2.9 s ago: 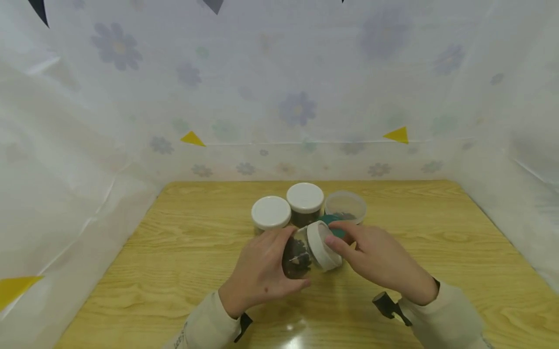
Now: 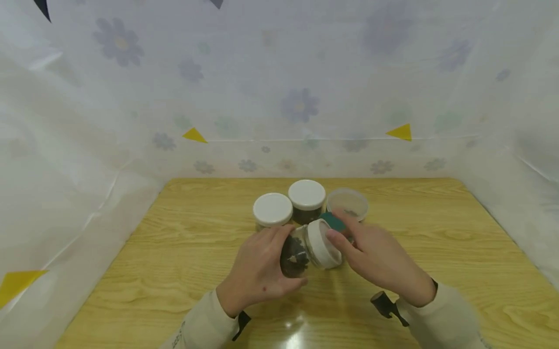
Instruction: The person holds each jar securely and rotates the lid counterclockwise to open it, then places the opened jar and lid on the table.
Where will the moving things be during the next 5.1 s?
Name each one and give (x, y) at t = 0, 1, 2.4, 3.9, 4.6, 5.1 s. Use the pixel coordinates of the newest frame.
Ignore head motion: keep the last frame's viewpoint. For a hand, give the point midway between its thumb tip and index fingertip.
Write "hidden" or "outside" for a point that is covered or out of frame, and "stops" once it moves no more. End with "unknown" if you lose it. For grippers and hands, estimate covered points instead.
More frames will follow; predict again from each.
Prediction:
small glass jar of tea leaves: (298, 251) (297, 253) (296, 253) (297, 254) (294, 249) (252, 223)
left hand: (304, 254) (304, 256) (301, 255) (303, 256) (297, 252) (260, 225)
right hand: (330, 221) (319, 243) (321, 240) (323, 244) (328, 237) (332, 241)

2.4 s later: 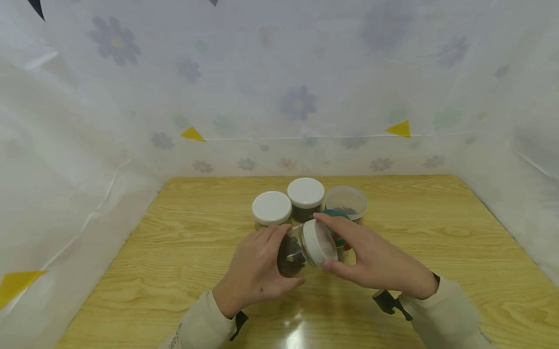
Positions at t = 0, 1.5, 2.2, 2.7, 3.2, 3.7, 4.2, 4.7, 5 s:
small glass jar of tea leaves: (294, 251) (295, 252) (292, 248) (250, 222) (220, 211) (200, 199) stops
small smooth white lid: (320, 243) (323, 245) (327, 239) (330, 243) (348, 246) (373, 244) (382, 244) (386, 248) (395, 230)
left hand: (300, 253) (301, 255) (296, 250) (258, 223) (224, 210) (202, 198) stops
right hand: (320, 238) (321, 242) (326, 236) (330, 239) (348, 242) (375, 239) (385, 238) (386, 240) (395, 226)

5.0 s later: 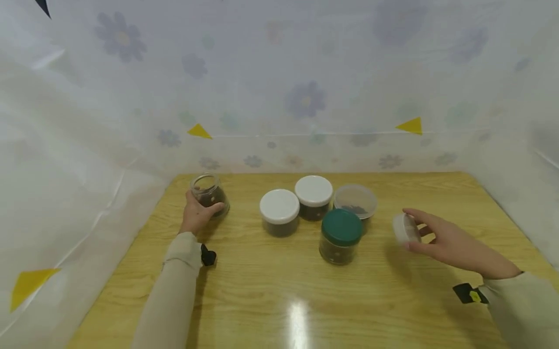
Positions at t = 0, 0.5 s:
small smooth white lid: (406, 231) (420, 211)
left hand: (212, 196) (199, 178)
right hand: (405, 226) (421, 208)

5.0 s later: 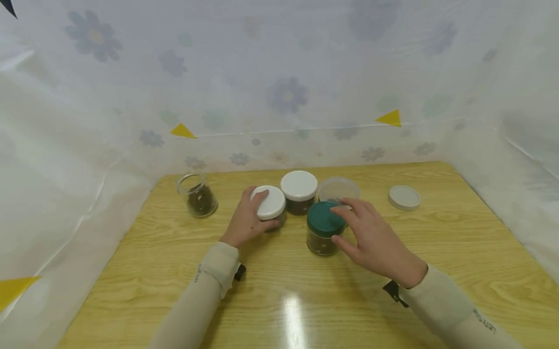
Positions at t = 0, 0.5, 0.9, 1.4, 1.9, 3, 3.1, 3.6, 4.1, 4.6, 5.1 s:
wide clear plastic jar with dark contents: (273, 220) (270, 222) (265, 220) (292, 230) (300, 238) (302, 226) (301, 227) (299, 236) (294, 241) stops
wide ribbed white lid: (268, 201) (265, 200) (263, 195) (300, 213) (312, 223) (320, 214) (319, 215) (316, 224) (311, 228) stops
left hand: (275, 207) (267, 202) (266, 199) (302, 213) (312, 220) (308, 222) (309, 223) (308, 229) (308, 233) (308, 235) (304, 230)
right hand: (336, 225) (342, 218) (332, 216) (318, 215) (303, 224) (317, 212) (318, 211) (313, 217) (308, 227) (310, 228) (319, 210)

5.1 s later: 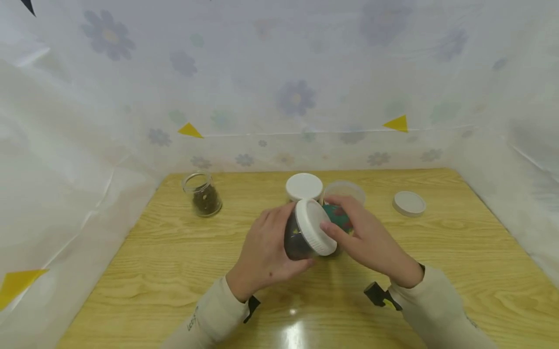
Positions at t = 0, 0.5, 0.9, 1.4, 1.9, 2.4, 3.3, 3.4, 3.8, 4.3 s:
right hand: (325, 212) (315, 227) (313, 230) (321, 215) (317, 218) (310, 229) (319, 215) (319, 216) (317, 218) (310, 227)

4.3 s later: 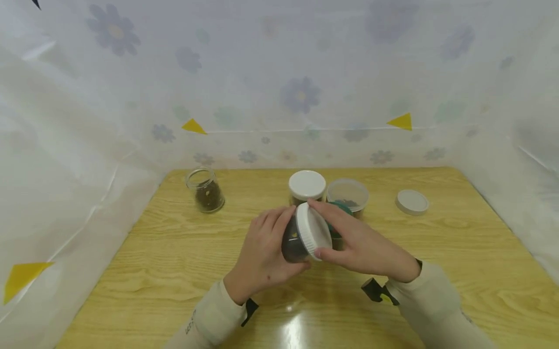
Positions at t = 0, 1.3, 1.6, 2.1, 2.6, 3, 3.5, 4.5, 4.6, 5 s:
right hand: (313, 224) (319, 222) (318, 230) (319, 228) (324, 215) (322, 215) (321, 227) (322, 213) (321, 213) (318, 227)

